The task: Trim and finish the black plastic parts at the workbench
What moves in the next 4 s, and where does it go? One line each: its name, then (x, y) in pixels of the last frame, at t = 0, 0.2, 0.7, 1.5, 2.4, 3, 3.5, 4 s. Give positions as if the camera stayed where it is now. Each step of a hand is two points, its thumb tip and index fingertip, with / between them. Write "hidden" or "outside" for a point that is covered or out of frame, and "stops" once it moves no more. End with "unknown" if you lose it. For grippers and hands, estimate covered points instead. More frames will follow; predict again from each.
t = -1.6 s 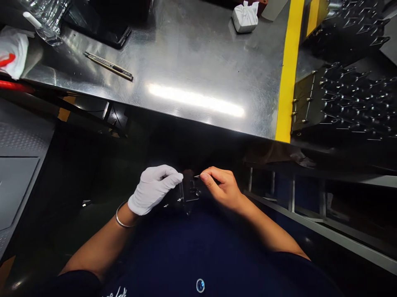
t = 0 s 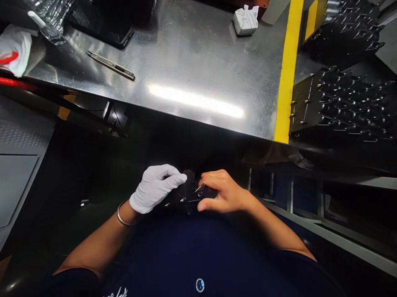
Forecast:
black ribbed plastic housing: (183, 193) (184, 190) (183, 182) (180, 175) (181, 173) (187, 175) (191, 155) (198, 68)
slim metal trimming knife: (202, 187) (203, 188) (210, 176) (213, 166) (209, 168) (215, 183) (212, 179) (234, 71)
left hand: (185, 174)/(178, 182) (185, 172)/(178, 180) (182, 160)/(177, 174) (180, 148)/(172, 168) (176, 150)/(173, 168) (182, 155)/(178, 163) (172, 130)/(175, 146) (101, 78)/(99, 73)
right hand: (200, 206)/(205, 196) (193, 204)/(210, 197) (193, 187)/(207, 185) (204, 164)/(202, 167) (204, 170)/(200, 176) (216, 186)/(210, 191) (191, 187)/(199, 161) (209, 68)/(222, 59)

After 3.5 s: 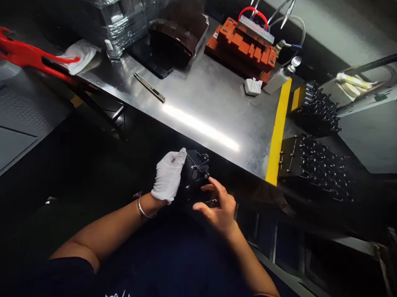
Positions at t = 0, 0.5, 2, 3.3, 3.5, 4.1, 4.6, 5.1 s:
black ribbed plastic housing: (194, 175) (218, 111) (212, 73) (201, 84) stops
black ribbed plastic housing: (289, 157) (289, 157) (297, 159) (203, 153) stops
slim metal trimming knife: (212, 202) (244, 121) (306, 177) (244, 145) (246, 143) (243, 150) (243, 149) (241, 158)
left hand: (188, 151)/(185, 164) (156, 103)/(158, 101) (205, 87)/(210, 70) (195, 156)/(193, 144) stops
right hand: (191, 205)/(203, 183) (228, 115)/(237, 110) (295, 170)/(302, 168) (223, 134)/(225, 140) (224, 134)/(226, 140) (225, 137)/(226, 144) (225, 135)/(226, 143) (220, 151)/(223, 157)

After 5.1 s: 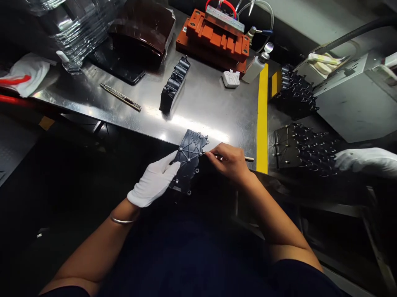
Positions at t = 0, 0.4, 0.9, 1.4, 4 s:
black ribbed plastic housing: (188, 161) (188, 161) (188, 162) (188, 162) (156, 194)
slim metal trimming knife: (228, 157) (228, 160) (229, 163) (227, 164) (207, 193)
left hand: (180, 163)/(180, 149) (181, 163)/(180, 150) (181, 164)/(182, 150) (181, 164)/(182, 150) (167, 198)/(161, 190)
right hand: (207, 153)/(211, 159) (208, 152)/(211, 159) (210, 154)/(213, 160) (210, 156)/(211, 162) (197, 192)/(195, 178)

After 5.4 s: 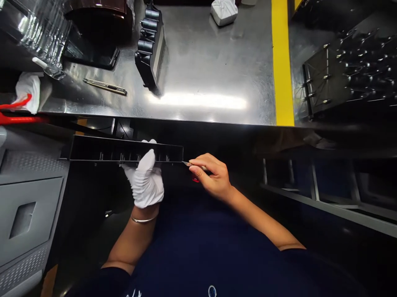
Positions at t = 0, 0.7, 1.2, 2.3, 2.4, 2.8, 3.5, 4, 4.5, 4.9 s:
black ribbed plastic housing: (126, 151) (157, 153) (179, 174) (168, 194) (171, 193) (179, 189) (182, 167) (185, 172) (185, 172) (183, 177)
slim metal trimming knife: (200, 167) (205, 176) (204, 150) (208, 149) (211, 142) (215, 157) (223, 159) (226, 163) (223, 170) (230, 169)
left hand: (153, 151)/(139, 143) (159, 150)/(161, 149) (185, 173)/(184, 160) (171, 184)/(188, 185) (175, 182)/(188, 181) (182, 183)/(190, 173) (184, 181)/(166, 157) (186, 188)/(173, 162) (186, 183)/(177, 164) (181, 184)/(176, 168)
right hand: (192, 169)/(188, 167) (193, 184)/(189, 181) (195, 149)/(193, 147) (203, 150)/(199, 148) (206, 144)/(201, 147) (199, 153)/(194, 157) (200, 170)/(208, 163) (202, 182)/(218, 172) (205, 183)/(215, 177) (209, 171)/(214, 177)

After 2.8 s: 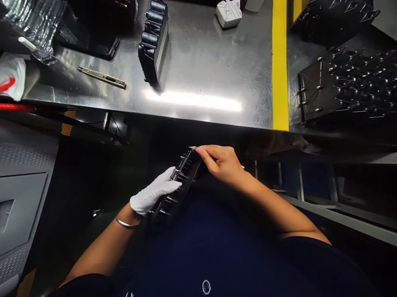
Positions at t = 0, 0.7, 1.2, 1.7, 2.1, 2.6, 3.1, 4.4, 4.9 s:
black ribbed plastic housing: (177, 187) (180, 165) (184, 170) (183, 171) (181, 175) (187, 186) (184, 183) stops
slim metal trimming knife: (214, 157) (223, 159) (226, 163) (223, 169) (229, 168) (218, 178) (220, 165) (220, 161) (220, 167)
left hand: (181, 182)/(188, 172) (183, 179)/(165, 155) (184, 187)/(171, 160) (185, 181)/(175, 162) (179, 183)/(175, 166) (181, 196)/(185, 183) (182, 186)/(185, 169) (184, 178)/(187, 166) (183, 178)/(186, 164)
right hand: (199, 151)/(194, 156) (200, 169)/(207, 162) (203, 181)/(217, 171) (206, 182)/(214, 176) (209, 170)/(213, 176) (210, 186)/(225, 188) (203, 204)/(213, 178) (199, 190)/(217, 171) (205, 196)/(224, 178)

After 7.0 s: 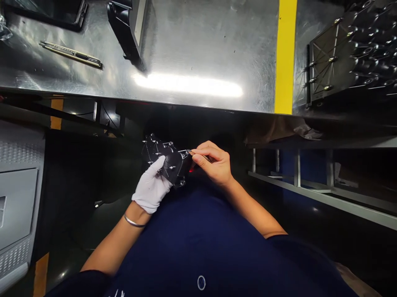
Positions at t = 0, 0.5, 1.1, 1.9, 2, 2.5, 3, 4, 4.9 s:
black ribbed plastic housing: (166, 160) (161, 163) (166, 160) (178, 148) (179, 144) (165, 154) (163, 157) (167, 157) (173, 165)
slim metal trimming knife: (201, 155) (196, 175) (202, 163) (229, 144) (224, 145) (206, 152) (200, 155) (200, 158) (216, 146)
left hand: (164, 157)/(169, 151) (164, 173)/(167, 161) (167, 163)/(170, 153) unknown
right hand: (193, 158)/(190, 156) (193, 193)/(195, 183) (188, 184)/(203, 173) (204, 159)/(204, 138) (201, 153)/(202, 138) (189, 155)/(191, 159) (189, 168)/(188, 158) (186, 168)/(201, 165) (194, 158)/(204, 159)

